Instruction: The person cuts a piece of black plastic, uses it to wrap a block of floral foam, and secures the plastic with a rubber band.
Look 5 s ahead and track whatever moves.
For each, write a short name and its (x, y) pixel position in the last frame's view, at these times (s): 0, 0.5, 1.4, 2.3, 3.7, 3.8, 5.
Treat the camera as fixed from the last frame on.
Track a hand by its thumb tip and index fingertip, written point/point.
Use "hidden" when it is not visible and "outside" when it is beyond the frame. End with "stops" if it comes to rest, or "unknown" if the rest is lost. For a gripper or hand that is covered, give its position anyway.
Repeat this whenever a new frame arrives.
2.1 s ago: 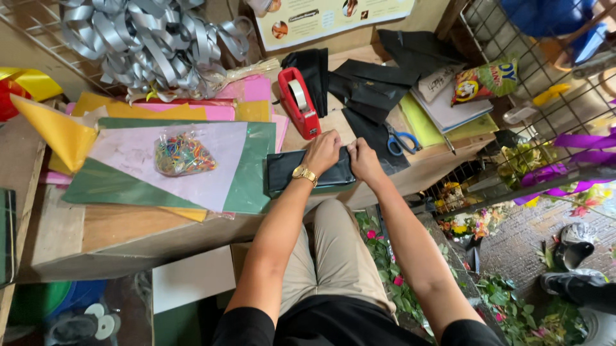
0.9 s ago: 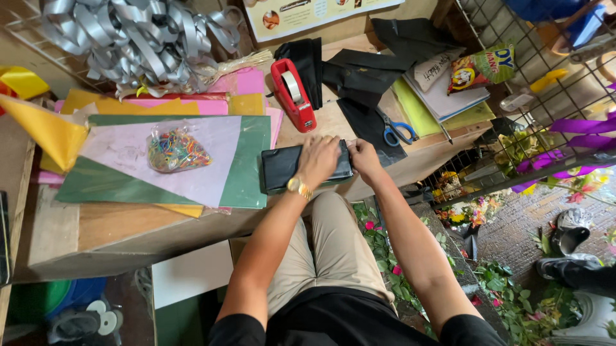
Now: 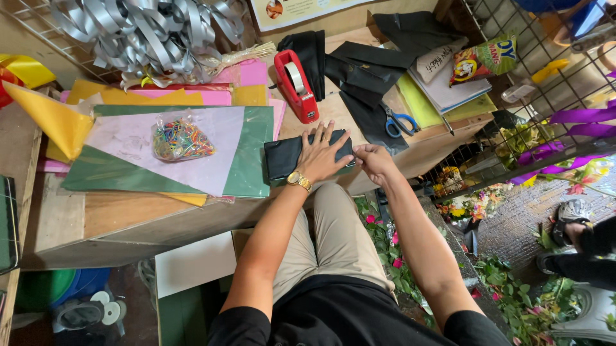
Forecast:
green floral foam block with black plastic: (307, 158) (307, 156) (310, 159) (322, 135) (301, 138) (301, 138) (304, 143)
left hand: (352, 158)/(350, 133) (350, 164)/(345, 133) (285, 170)/(282, 147) (309, 167)/(296, 107) (297, 150)/(275, 106) (299, 150)/(277, 104) (301, 151)/(277, 117)
right hand: (354, 149)/(352, 150) (352, 150)/(352, 152) (350, 152)/(350, 149) (371, 159)/(368, 153) (290, 111)/(290, 107) (290, 112)/(290, 108) (282, 118)/(291, 104)

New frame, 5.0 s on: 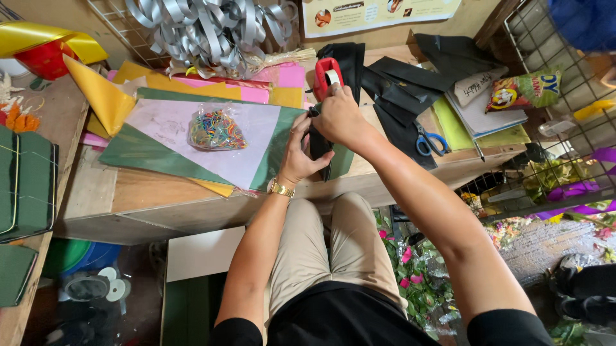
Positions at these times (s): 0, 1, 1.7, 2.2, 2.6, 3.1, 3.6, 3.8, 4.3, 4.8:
left hand: (331, 155)/(314, 119) (331, 154)/(317, 115) (333, 155)/(319, 115) (332, 156)/(317, 117) (331, 155)/(314, 113) (324, 157)/(311, 106) (315, 181)/(283, 131) (255, 215)/(248, 203) (208, 134)/(208, 134) (199, 124)/(196, 123)
right hand: (316, 121)/(326, 108) (317, 124)/(318, 118) (327, 128)/(329, 126) (329, 130)/(325, 126) (328, 130)/(323, 126) (382, 137)/(381, 131) (381, 196)/(380, 192) (364, 212)/(362, 207) (346, 211)/(343, 206) (346, 216)/(343, 210)

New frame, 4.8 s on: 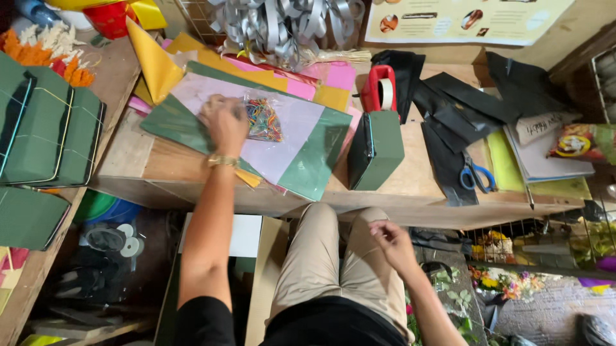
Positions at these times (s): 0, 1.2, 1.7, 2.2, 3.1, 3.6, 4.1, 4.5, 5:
green rubber band: hidden hidden hidden (160, 85) (363, 237) (361, 240) (363, 241) hidden hidden
yellow rubber band: hidden hidden hidden hidden (365, 248) (363, 253) (379, 254) (392, 254) (407, 245)
small green leaf: hidden (95, 52) (113, 55) (165, 84) (362, 229) (334, 217) (434, 120) stops
left hand: (243, 108)/(240, 106) (94, 59)/(91, 63) (97, 59)/(107, 63) (169, 96)/(160, 79) (354, 237)/(355, 230) (322, 230)/(322, 227) (356, 250)/(355, 250) (356, 183)/(362, 142) (385, 157)/(375, 127)

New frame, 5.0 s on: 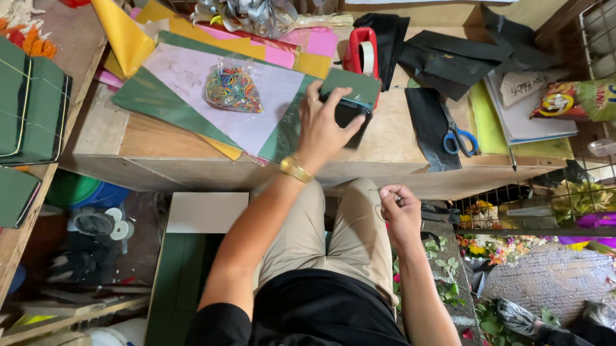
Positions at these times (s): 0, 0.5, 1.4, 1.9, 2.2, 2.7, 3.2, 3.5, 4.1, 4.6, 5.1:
green floral foam block with black plastic: (349, 106) (352, 103) (352, 103) (352, 103) (352, 103) (352, 103) (354, 109) (377, 101) (351, 106) stops
green rubber band: hidden hidden (357, 96) (353, 103) (350, 107) (350, 117) (350, 116) (350, 116) (350, 139) stops
yellow rubber band: (386, 211) (376, 200) (379, 146) (380, 118) (375, 134) (369, 159) (363, 180) (365, 178) (370, 173) (375, 168) (344, 153)
left hand: (362, 123)/(350, 92) (374, 194)/(369, 173) (298, 53)/(336, 52) (303, 57)/(337, 58) (303, 66)/(331, 71) (337, 72)/(319, 51) (365, 124)/(377, 87) (348, 114)/(323, 53) (345, 135)/(323, 98) (355, 158)/(342, 140) (313, 131)/(316, 135)
right hand: (383, 190)/(381, 189) (372, 178)/(371, 175) (395, 67)/(393, 69) (397, 75)/(387, 61) (390, 86)/(391, 86) (386, 105)/(386, 101) (362, 149)/(354, 150) (373, 141)/(356, 139) (377, 130)/(390, 117) (418, 151)/(396, 131) (363, 162)/(360, 158)

